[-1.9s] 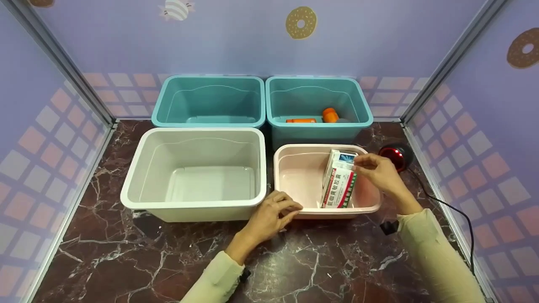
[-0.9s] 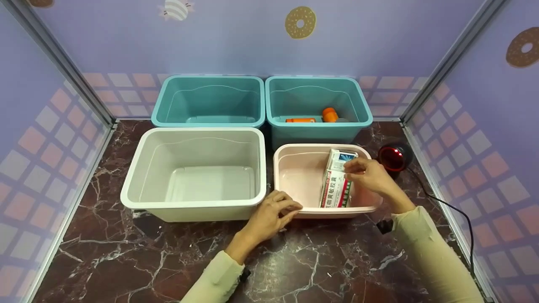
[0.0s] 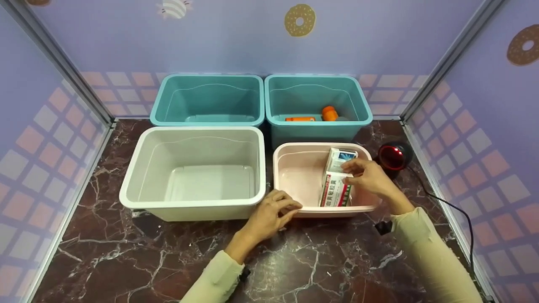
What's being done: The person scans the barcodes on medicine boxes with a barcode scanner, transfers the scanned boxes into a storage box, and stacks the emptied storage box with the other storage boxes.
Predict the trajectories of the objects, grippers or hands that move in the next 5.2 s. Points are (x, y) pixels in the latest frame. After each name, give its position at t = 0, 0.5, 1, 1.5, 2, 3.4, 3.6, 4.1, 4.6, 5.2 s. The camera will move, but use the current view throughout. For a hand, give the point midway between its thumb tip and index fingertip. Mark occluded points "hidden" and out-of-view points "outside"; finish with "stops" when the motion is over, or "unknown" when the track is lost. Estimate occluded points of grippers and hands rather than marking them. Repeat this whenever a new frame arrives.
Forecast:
white medicine box with red and green stripes: (337, 191) (338, 191) (335, 191) (338, 184) (342, 179) (366, 162) (371, 159) (387, 153) (402, 151) (406, 159)
right hand: (340, 171) (339, 177) (341, 179) (347, 172) (353, 167) (379, 152) (385, 150) (402, 145) (420, 144) (423, 153)

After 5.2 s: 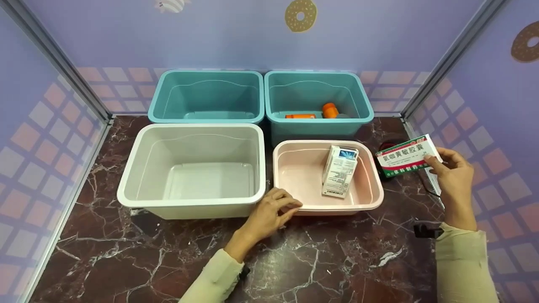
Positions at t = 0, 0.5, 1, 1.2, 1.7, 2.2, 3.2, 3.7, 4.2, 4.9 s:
white medicine box with red and green stripes: (408, 157) (403, 164) (401, 163) (401, 163) (399, 163) (395, 167) (390, 175) (392, 168) (396, 165) (405, 152)
right hand: (425, 151) (417, 158) (416, 161) (416, 161) (414, 161) (404, 160) (395, 158) (398, 158) (402, 153) (420, 138)

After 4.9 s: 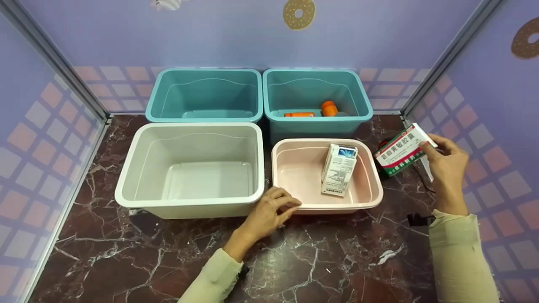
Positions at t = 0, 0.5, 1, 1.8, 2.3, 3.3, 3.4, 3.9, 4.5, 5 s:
white medicine box with red and green stripes: (404, 150) (397, 137) (377, 130) (334, 119) (314, 116) (285, 105) (283, 103) (274, 99) (265, 96) (258, 100)
right hand: (419, 136) (414, 125) (394, 119) (350, 107) (330, 104) (300, 94) (298, 93) (290, 90) (281, 91) (270, 99)

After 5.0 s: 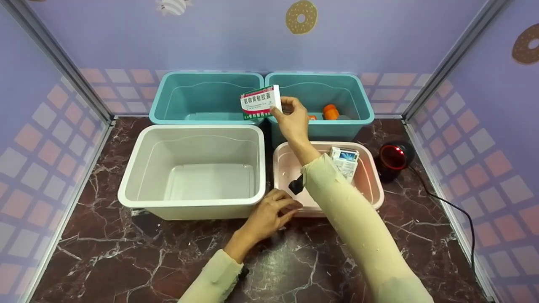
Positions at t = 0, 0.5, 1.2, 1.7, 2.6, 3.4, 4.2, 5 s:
white medicine box with red and green stripes: (260, 103) (257, 104) (255, 107) (236, 105) stops
right hand: (272, 102) (266, 105) (262, 108) (267, 112) (285, 118) (305, 128) (327, 140) (347, 155)

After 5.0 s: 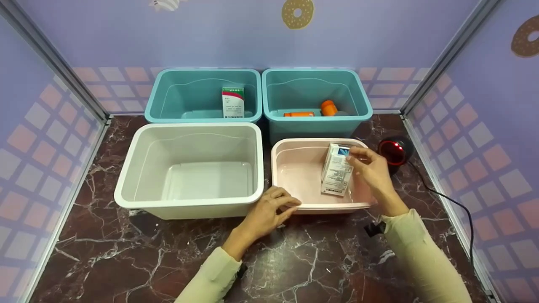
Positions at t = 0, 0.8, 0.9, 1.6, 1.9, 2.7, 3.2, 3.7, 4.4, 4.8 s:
white medicine box with black text: (337, 176) (337, 176) (338, 176) (334, 178) (333, 179) (329, 183) (329, 185) stops
right hand: (345, 151) (344, 156) (345, 156) (343, 157) (341, 158) (338, 164) (336, 167) (335, 168) (330, 171) (329, 178)

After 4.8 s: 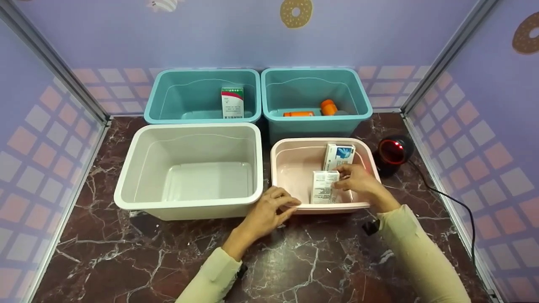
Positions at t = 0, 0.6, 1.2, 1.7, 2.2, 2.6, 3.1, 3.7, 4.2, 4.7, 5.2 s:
white medicine box with black text: (324, 188) (324, 188) (327, 185) (335, 177) (350, 163) (366, 155) (386, 153) (399, 157) (399, 164) (391, 174) (387, 178)
right hand: (329, 177) (328, 182) (331, 179) (339, 166) (354, 153) (371, 143) (391, 139) (403, 143) (401, 152) (394, 161) (389, 165)

